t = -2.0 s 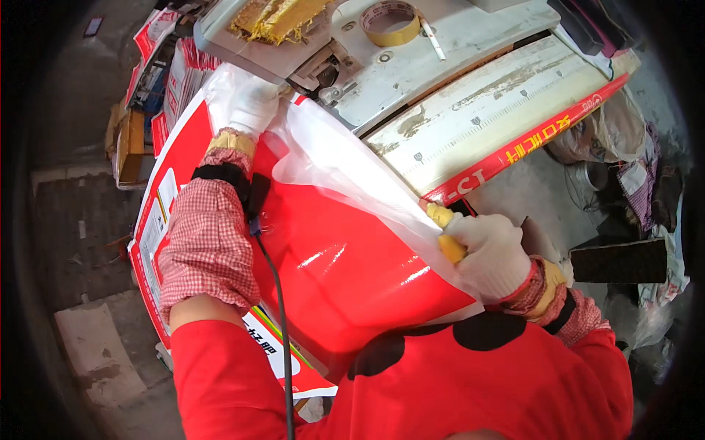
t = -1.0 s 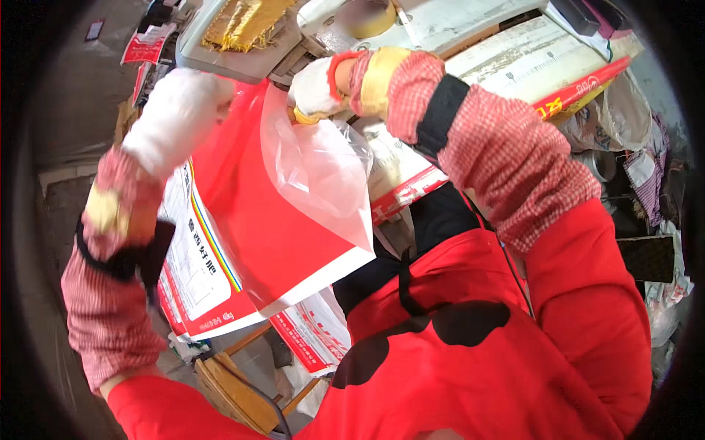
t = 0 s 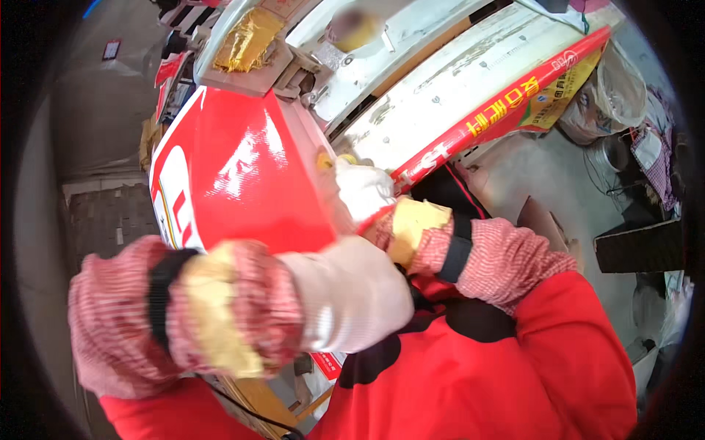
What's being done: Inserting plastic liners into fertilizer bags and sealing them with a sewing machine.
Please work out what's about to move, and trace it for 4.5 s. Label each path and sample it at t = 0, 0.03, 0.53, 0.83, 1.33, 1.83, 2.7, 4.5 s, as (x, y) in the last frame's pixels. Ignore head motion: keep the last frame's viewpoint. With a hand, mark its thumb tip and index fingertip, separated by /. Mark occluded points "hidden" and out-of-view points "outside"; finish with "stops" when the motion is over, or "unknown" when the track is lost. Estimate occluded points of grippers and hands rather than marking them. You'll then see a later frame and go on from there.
red and white LUXI fertilizer bag with liner: (242, 181) (246, 177) (222, 171) (195, 185) (197, 144) (214, 164) (168, 168) (291, 344)
left hand: (359, 318)/(358, 308) (348, 314)/(344, 306) (269, 287)/(269, 285) (318, 282)/(308, 272) (274, 286)/(268, 260) (384, 277)/(386, 261) (307, 139)/(301, 133) (371, 388)/(372, 382)
right hand: (364, 203)/(376, 209) (362, 192)/(376, 200) (244, 148)/(253, 143) (296, 166)/(305, 164) (296, 155)/(303, 153) (311, 147)/(317, 144) (301, 133)/(294, 129) (288, 262)/(285, 268)

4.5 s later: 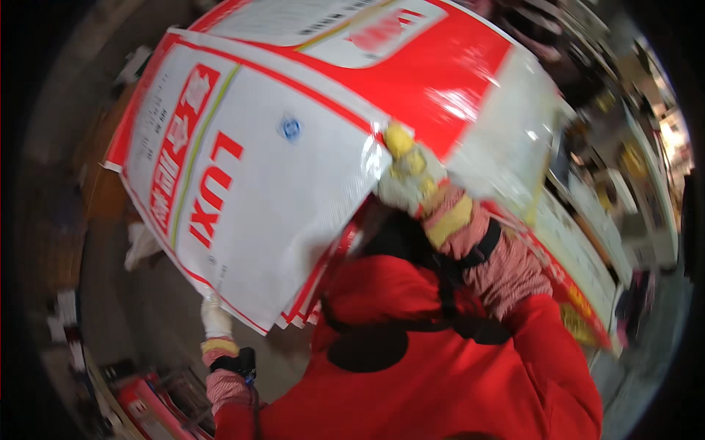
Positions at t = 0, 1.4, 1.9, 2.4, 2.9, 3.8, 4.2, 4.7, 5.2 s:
red and white LUXI fertilizer bag with liner: (248, 176) (330, 239) stops
red and white LUXI fertilizer bag with liner: (380, 55) (380, 55) (398, 44) (383, 32) (352, 58) (350, 77) (399, 83) (395, 115) (390, 148)
left hand: (215, 293)/(218, 287) (429, 139)/(431, 106) (472, 104)/(465, 99) (457, 45)/(450, 41) (347, 230)/(353, 229) (547, 21)/(541, 16) unknown
right hand: (394, 134)/(374, 129) (442, 213)/(425, 222) (496, 113)/(487, 111) (460, 102)/(458, 92) (523, 77)/(522, 64) (389, 72)/(385, 42) (540, 176)/(555, 160) (540, 201)/(532, 193) (554, 223)/(553, 216)

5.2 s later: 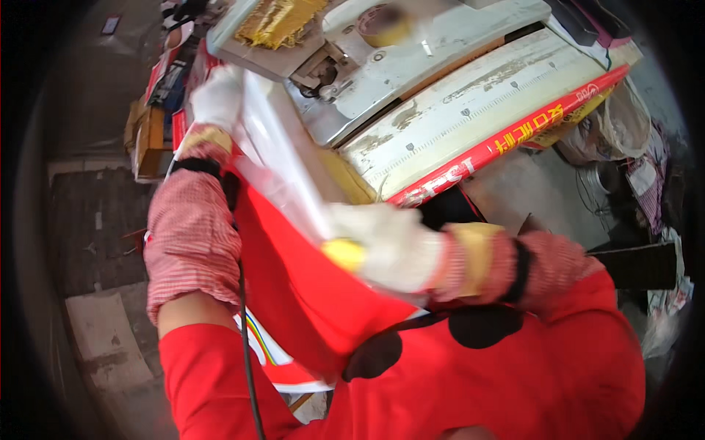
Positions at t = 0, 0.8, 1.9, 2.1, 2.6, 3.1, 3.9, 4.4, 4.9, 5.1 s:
red and white LUXI fertilizer bag with liner: (297, 258) (298, 217) (270, 168) (252, 178) (263, 190) (238, 173) (250, 170) (232, 174) (237, 137) (221, 123)
left hand: (231, 78)/(228, 75) (302, 104)/(300, 94) (276, 194)/(264, 199) (228, 253)/(222, 254) (364, 319)/(361, 317) (308, 305)/(300, 293) (191, 146)/(198, 108) (380, 336)/(382, 312) (340, 275)/(340, 265) (346, 221)/(347, 208)
right hand: (332, 242)/(329, 235) (458, 242)/(442, 220) (356, 127)/(350, 126) (330, 131)/(333, 125) (355, 171)/(344, 163) (296, 198)/(298, 187) (324, 132)/(316, 142) (318, 126)/(304, 142) (330, 133)/(314, 148) (307, 165)/(309, 162)

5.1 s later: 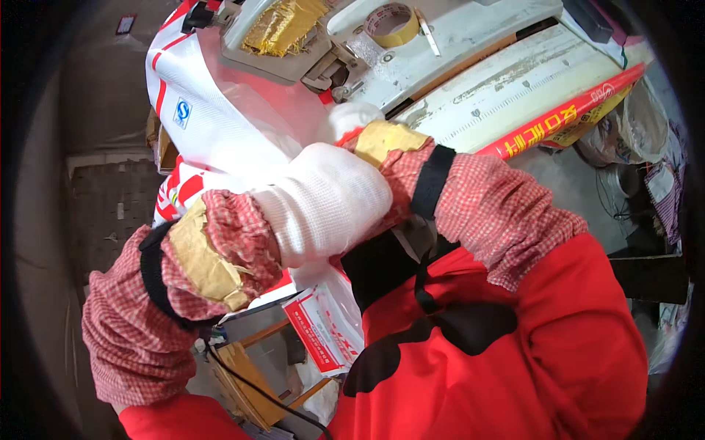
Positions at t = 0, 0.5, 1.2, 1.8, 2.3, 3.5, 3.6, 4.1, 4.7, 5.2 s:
red and white LUXI fertilizer bag with liner: (226, 137) (209, 125) (244, 248) (291, 307) (333, 338) (329, 358) stops
red and white LUXI fertilizer bag with liner: (264, 295) (264, 295) (264, 295) (264, 295) (264, 295) (264, 295) (194, 276) (167, 274) (179, 261) (172, 273)
left hand: (344, 225)/(345, 213) (291, 132)/(289, 131) (214, 333)/(207, 325) (327, 373)/(329, 368) (390, 388)/(393, 387) (292, 255)/(279, 250) (282, 240)/(281, 239) (251, 249)/(249, 242) (235, 218)/(239, 218) (277, 308)/(274, 306)
right hand: (314, 168)/(317, 165) (305, 152)/(302, 135) (297, 373)/(286, 359) (328, 180)/(325, 185) (341, 252)/(346, 247) (324, 293)/(329, 296) (310, 244)/(309, 245) (255, 189)/(276, 201) (261, 196)/(278, 192) (252, 145)/(253, 141)

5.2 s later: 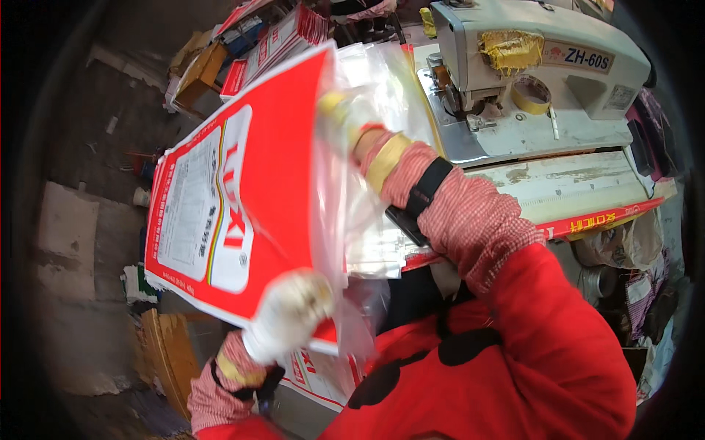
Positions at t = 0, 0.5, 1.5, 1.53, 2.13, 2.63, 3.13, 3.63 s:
red and white LUXI fertilizer bag with liner: (259, 203) (292, 239) (346, 214) (347, 218) (335, 236) (328, 226) (398, 236) (415, 232)
left hand: (329, 305)/(328, 302) (343, 93)/(351, 65) outside outside outside outside (407, 90)/(415, 86) (433, 87)/(432, 85)
right hand: (346, 114)/(345, 111) (297, 176)/(300, 150) (451, 224)/(456, 190) (462, 212)/(470, 179) (435, 233)/(427, 212) (411, 234)/(418, 223) (518, 274)/(505, 265) (519, 282)/(518, 279)

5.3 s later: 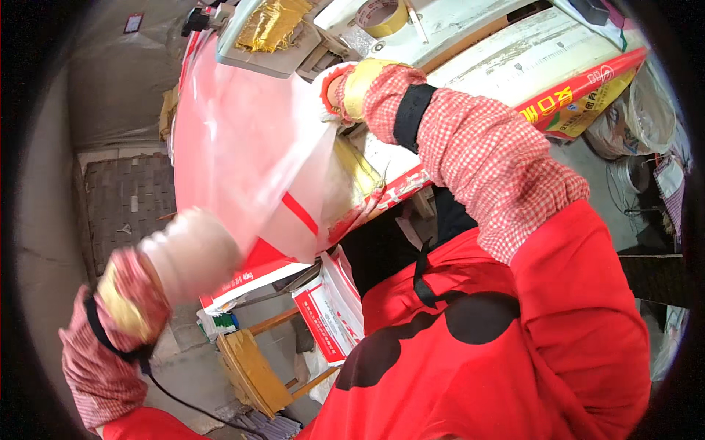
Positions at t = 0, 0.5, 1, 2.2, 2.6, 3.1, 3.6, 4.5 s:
red and white LUXI fertilizer bag with liner: (253, 165) (246, 198) (238, 196) (214, 156) (189, 160) (176, 277) (259, 301) (354, 333)
left hand: (218, 296)/(212, 290) (274, 303)/(269, 298) (294, 296)/(292, 291) (305, 217)/(316, 212) (259, 148)/(256, 149) (218, 344)/(240, 316) (302, 377)/(307, 364) (408, 372)/(410, 372)
right hand: (302, 113)/(302, 109) (345, 176)/(348, 157) (335, 144)/(324, 146) (302, 171)/(305, 159) (280, 157)/(274, 129) (205, 283)/(211, 283) (276, 223)/(276, 229) (330, 258)/(335, 263)

